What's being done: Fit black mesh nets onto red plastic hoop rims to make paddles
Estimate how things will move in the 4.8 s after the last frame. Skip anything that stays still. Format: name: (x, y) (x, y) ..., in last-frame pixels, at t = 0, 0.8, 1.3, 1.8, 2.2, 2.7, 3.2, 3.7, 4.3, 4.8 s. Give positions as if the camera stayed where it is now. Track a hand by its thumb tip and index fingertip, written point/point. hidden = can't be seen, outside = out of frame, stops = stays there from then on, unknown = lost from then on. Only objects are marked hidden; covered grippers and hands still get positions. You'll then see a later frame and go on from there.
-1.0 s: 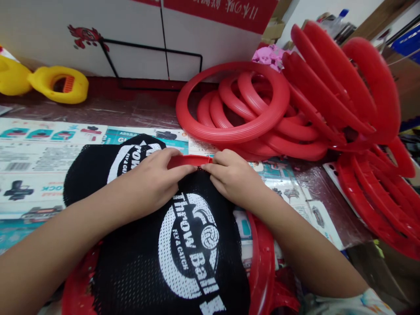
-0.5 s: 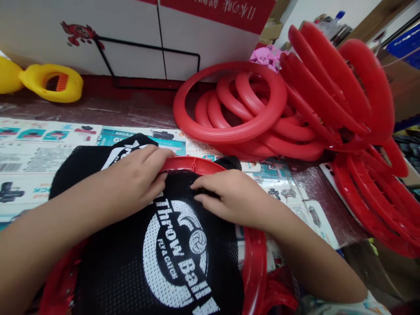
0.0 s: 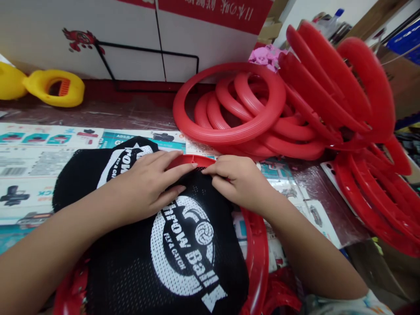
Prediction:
black mesh net with white Throw Ball logo: (171, 242) (176, 236) (178, 237) (180, 238) (178, 238) (178, 237) (172, 245) (175, 243) (175, 241) (172, 244)
left hand: (181, 184)/(194, 165) (182, 181)/(195, 163) (183, 182)/(194, 162) (183, 180)/(195, 161) (183, 181)/(194, 160) (183, 181)/(194, 161) (181, 181)/(184, 154) (182, 183)/(194, 167) (182, 182)/(197, 168) (178, 184)/(186, 163)
right hand: (213, 173)/(200, 174) (207, 166)/(206, 169) (206, 166)/(205, 167) (207, 165)/(199, 164) (205, 167)/(206, 171) (204, 167)/(204, 170) (202, 190)/(193, 180) (211, 170)/(203, 173) (209, 169)/(205, 171) (207, 182)/(199, 183)

